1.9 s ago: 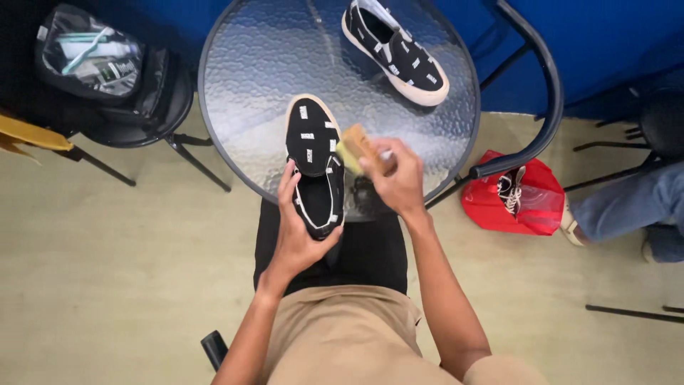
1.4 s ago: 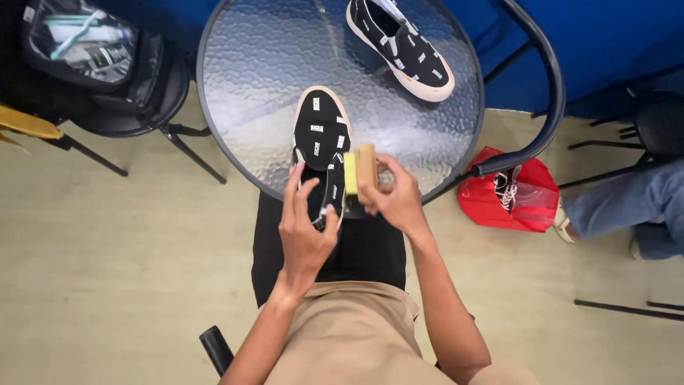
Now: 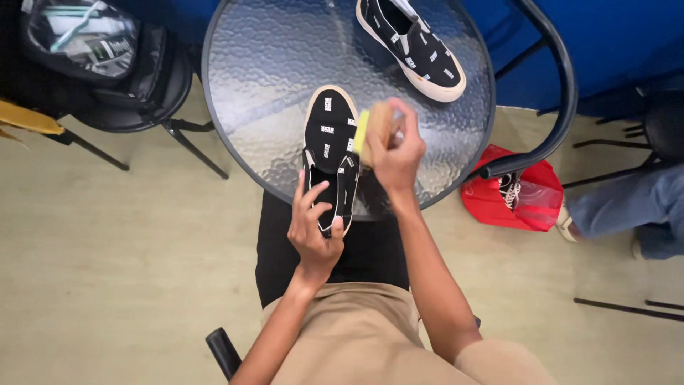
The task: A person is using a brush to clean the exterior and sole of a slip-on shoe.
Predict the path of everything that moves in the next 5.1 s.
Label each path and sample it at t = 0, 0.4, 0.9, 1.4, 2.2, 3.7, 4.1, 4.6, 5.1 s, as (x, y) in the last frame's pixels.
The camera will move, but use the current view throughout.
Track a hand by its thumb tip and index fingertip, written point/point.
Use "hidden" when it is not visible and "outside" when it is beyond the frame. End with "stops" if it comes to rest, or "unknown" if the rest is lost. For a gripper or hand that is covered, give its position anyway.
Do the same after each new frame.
wooden brush with yellow bristles: (373, 133) (367, 180) (377, 145) (370, 138) (327, 139) (332, 159) (350, 227) (372, 215) (378, 210)
left hand: (342, 221)/(331, 208) (343, 219)/(330, 218) (344, 218)/(334, 217) (344, 219)/(335, 214) (342, 218)/(333, 215) (352, 232)/(310, 192) (356, 230)/(314, 187) (351, 230)/(321, 185) (339, 228)/(327, 186)
right hand: (374, 135)/(392, 105) (370, 175)/(380, 146) (374, 153)/(385, 125) (377, 141)/(394, 115) (333, 139)/(327, 116) (340, 156)/(336, 136) (355, 232)/(347, 201) (365, 225)/(385, 218) (367, 221)/(386, 215)

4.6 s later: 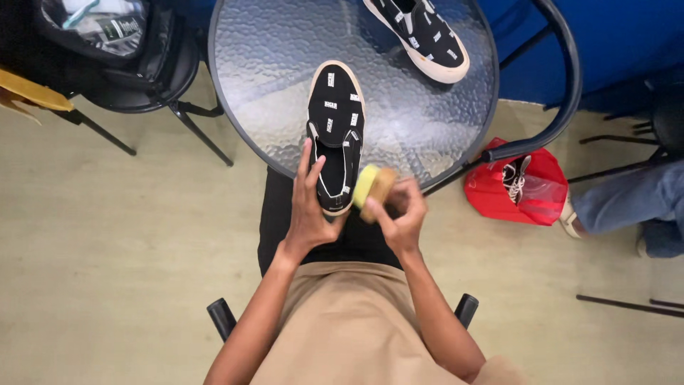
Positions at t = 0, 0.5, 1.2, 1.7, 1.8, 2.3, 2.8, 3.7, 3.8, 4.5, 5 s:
black patterned slip-on shoe with yellow sole: (336, 137) (339, 137) (339, 119) (360, 100) (352, 104) (319, 84) (346, 92) (299, 124) (293, 127) (305, 158) (320, 159)
wooden brush with yellow bristles: (373, 191) (379, 187) (395, 128) (425, 115) (415, 118) (372, 129) (375, 99) (378, 122) (366, 122) (354, 167) (359, 156)
left hand: (351, 204)/(323, 155) (340, 202)/(330, 156) (370, 163)/(324, 80) (376, 146)/(333, 57) (365, 142)/(328, 55) (300, 57)/(305, 36) (347, 81)/(347, 63) (264, 131)/(244, 108) (277, 140)/(245, 115) (332, 196)/(325, 186) (340, 221)/(360, 190)
right hand: (366, 200)/(386, 195) (368, 197)/(388, 194) (401, 129)/(404, 111) (423, 120)/(449, 94) (412, 123)/(440, 93) (379, 137)/(386, 114) (408, 91)/(373, 96) (390, 106)/(377, 119) (387, 104)/(362, 113) (358, 157)/(342, 153) (354, 139)/(342, 140)

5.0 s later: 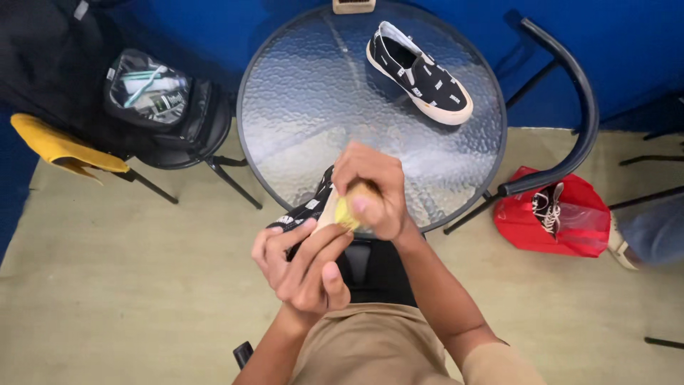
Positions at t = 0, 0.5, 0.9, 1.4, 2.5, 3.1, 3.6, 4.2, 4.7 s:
black patterned slip-on shoe with yellow sole: (314, 212) (315, 192) (320, 186) (313, 196) (337, 216) (334, 215) (330, 213) (337, 212) (340, 213)
wooden brush with yellow bristles: (354, 205) (356, 189) (357, 158) (344, 189) (385, 205) (379, 177) (380, 180) (376, 192) (384, 226)
left hand: (331, 267)/(354, 237) (304, 240)/(346, 216) (290, 243)/(329, 216) (240, 221)/(295, 215) (305, 301)/(327, 292) (287, 284)/(312, 290) (285, 279)/(310, 286) (308, 278)/(339, 269) (308, 296)/(318, 247)
right hand: (346, 192)/(340, 190) (356, 156)/(350, 171) (362, 135)/(358, 152) (347, 164)/(349, 176) (394, 183)/(379, 191) (378, 160)/(377, 172) (368, 166)/(370, 175) (372, 169)/(374, 186) (378, 192)/(373, 210)

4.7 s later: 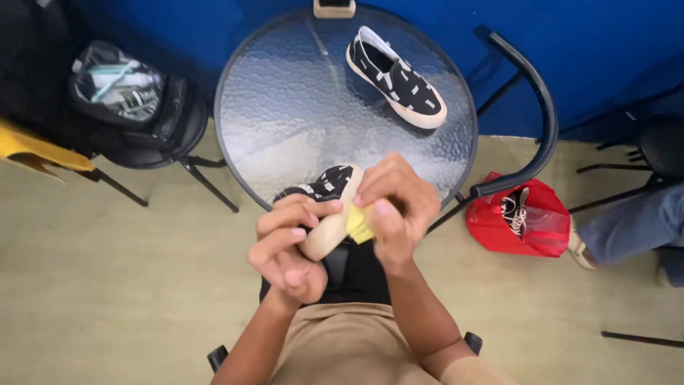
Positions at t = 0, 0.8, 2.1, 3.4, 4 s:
black patterned slip-on shoe with yellow sole: (324, 206) (318, 212) (316, 214) (307, 217) (310, 219)
wooden brush with yellow bristles: (367, 219) (357, 209) (351, 242) (349, 176) (346, 218)
left hand: (293, 288)/(302, 240) (284, 294)/(293, 248) (284, 297)/(288, 250) (269, 285)/(286, 258) (274, 295)/(293, 268)
right hand: (361, 186)/(356, 204) (350, 180)/(346, 196) (335, 215)/(335, 230) (349, 159)/(347, 174) (339, 194)/(337, 206)

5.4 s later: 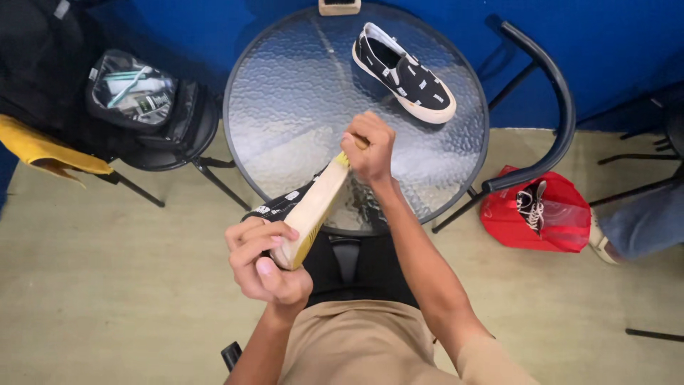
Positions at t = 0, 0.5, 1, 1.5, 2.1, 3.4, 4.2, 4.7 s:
black patterned slip-on shoe with yellow sole: (305, 210) (304, 199) (326, 147) (328, 152) (323, 157) (340, 180) (339, 175) (348, 172)
wooden brush with yellow bristles: (351, 151) (338, 163) (323, 162) (336, 198) (343, 153) (342, 211) (376, 164) (332, 205)
left hand: (263, 269)/(283, 249) (258, 239)/(285, 222) (335, 218)/(312, 171) (340, 216)/(313, 175) (345, 208)/(318, 183) (335, 236)/(301, 200) (323, 232)/(306, 171) (330, 233)/(317, 178)
right hand: (343, 138)/(349, 152) (333, 137)/(341, 156) (306, 153)/(325, 151) (323, 205)/(330, 174) (327, 151)/(349, 136) (334, 210)/(352, 191) (376, 163)/(397, 149) (330, 212)/(328, 182)

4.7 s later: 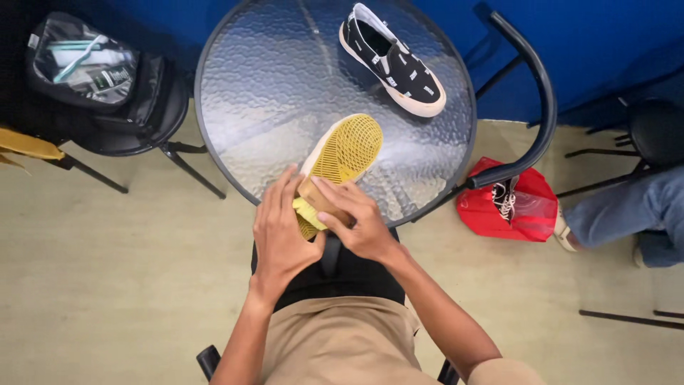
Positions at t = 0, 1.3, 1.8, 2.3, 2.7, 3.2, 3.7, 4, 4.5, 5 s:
black patterned slip-on shoe with yellow sole: (337, 168) (310, 186) (309, 192) stops
wooden brush with yellow bristles: (320, 204) (357, 166) (361, 163) (346, 179) (350, 177) (362, 162) (376, 169) (370, 186) (380, 195) (383, 204)
left hand: (316, 233)/(303, 174) (347, 209)/(313, 156) stops
right hand: (317, 212)/(315, 179) (361, 168)/(365, 148) (361, 167)/(373, 146) (353, 182)/(371, 178) (350, 179)/(366, 174) (351, 173)/(370, 172) (372, 175)/(388, 172) (372, 184)/(385, 180) (381, 195)/(397, 192) (373, 206)/(393, 201)

